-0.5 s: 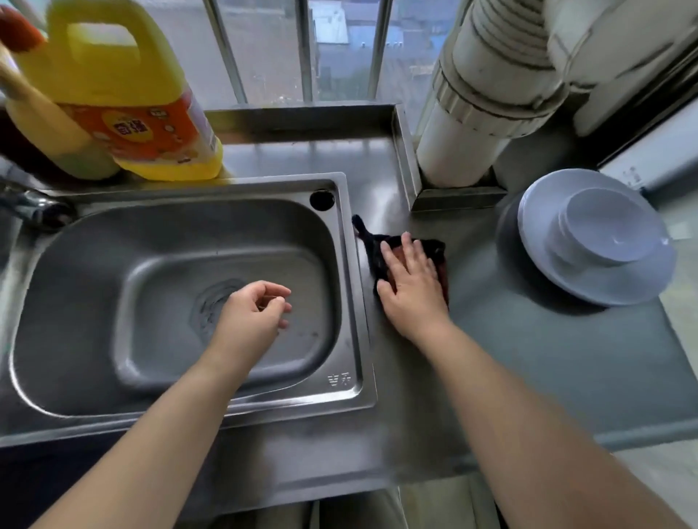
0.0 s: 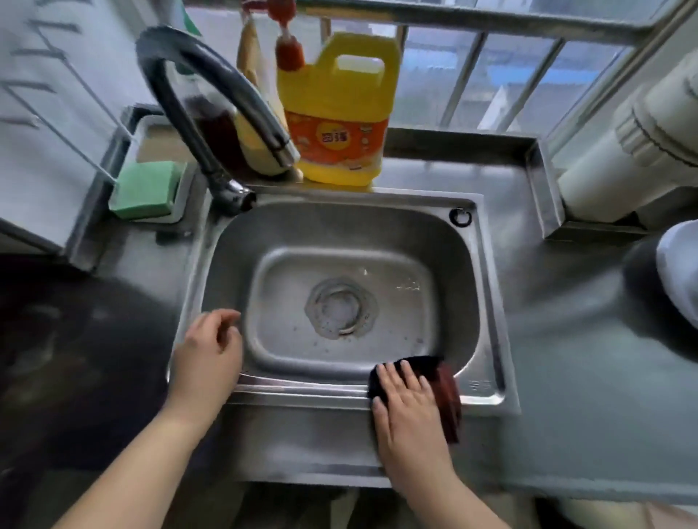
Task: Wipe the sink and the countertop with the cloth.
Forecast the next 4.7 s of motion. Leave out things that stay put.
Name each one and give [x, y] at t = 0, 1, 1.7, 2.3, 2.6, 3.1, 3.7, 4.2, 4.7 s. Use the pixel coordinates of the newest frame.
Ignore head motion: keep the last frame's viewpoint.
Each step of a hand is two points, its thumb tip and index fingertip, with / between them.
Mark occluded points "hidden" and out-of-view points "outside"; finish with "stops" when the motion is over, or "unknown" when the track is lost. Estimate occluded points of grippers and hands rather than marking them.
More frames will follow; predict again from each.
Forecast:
black and dark red cloth: [420, 390] [213, 343] [209, 295] [213, 319] [246, 239] [300, 213] [416, 228] [459, 256] [450, 359]
left hand: [231, 328]/[237, 315] [142, 319]/[158, 316] [182, 296]/[174, 258] [182, 300]/[175, 259] [203, 273]/[200, 237] [231, 269]/[227, 246] [227, 280]/[223, 255] [243, 276]/[240, 255] [220, 288]/[220, 267]
right hand: [373, 393]/[372, 377] [196, 385]/[184, 345] [202, 334]/[197, 299] [221, 338]/[216, 308] [256, 240]/[253, 229] [320, 215]/[313, 208] [422, 238]/[407, 227] [446, 288]/[443, 284] [477, 339]/[462, 340]

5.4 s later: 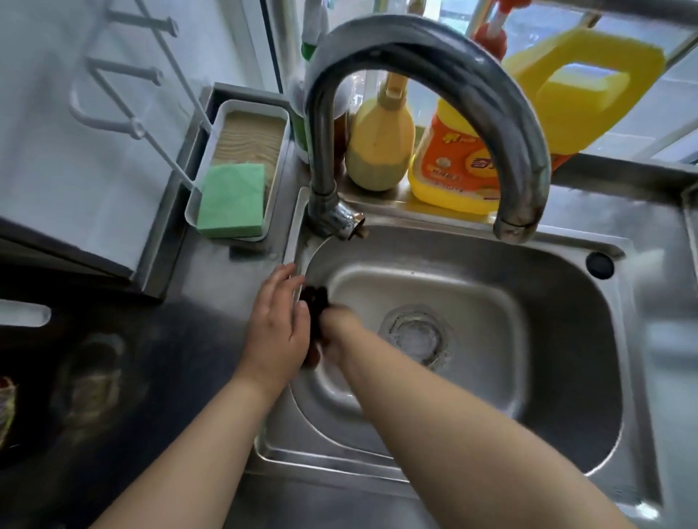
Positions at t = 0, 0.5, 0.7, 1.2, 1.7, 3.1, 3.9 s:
black and dark red cloth: [314, 316] [487, 262] [421, 258] [513, 282] [538, 335] [302, 383] [222, 344]
left hand: [303, 299]/[302, 280] [311, 307]/[307, 278] [311, 310]/[306, 282] [318, 317]/[300, 285] [314, 316]/[297, 287] [241, 338]/[245, 307] [152, 381]/[153, 350]
right hand: [311, 316]/[299, 324] [457, 265]/[453, 284] [444, 264]/[433, 268] [528, 309]/[500, 291] [533, 361]/[531, 356] [298, 394]/[301, 384] [244, 365]/[238, 335]

